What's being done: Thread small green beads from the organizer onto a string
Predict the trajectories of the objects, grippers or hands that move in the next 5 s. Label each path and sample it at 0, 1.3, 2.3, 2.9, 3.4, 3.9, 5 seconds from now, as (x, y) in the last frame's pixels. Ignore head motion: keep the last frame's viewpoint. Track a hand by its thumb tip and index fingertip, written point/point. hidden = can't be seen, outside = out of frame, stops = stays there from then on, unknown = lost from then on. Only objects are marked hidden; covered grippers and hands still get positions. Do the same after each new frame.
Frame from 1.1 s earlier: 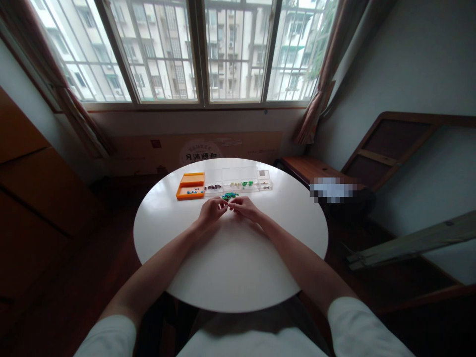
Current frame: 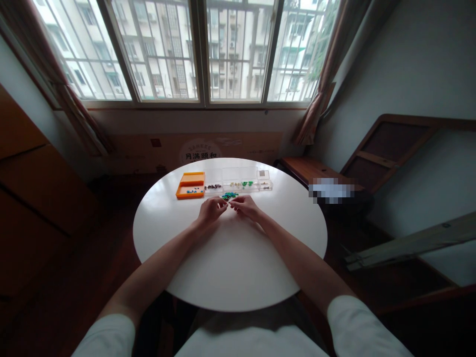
right hand: (229, 203)/(230, 205) (245, 189)/(244, 188) (249, 203)/(248, 199) (230, 205)/(232, 204) stops

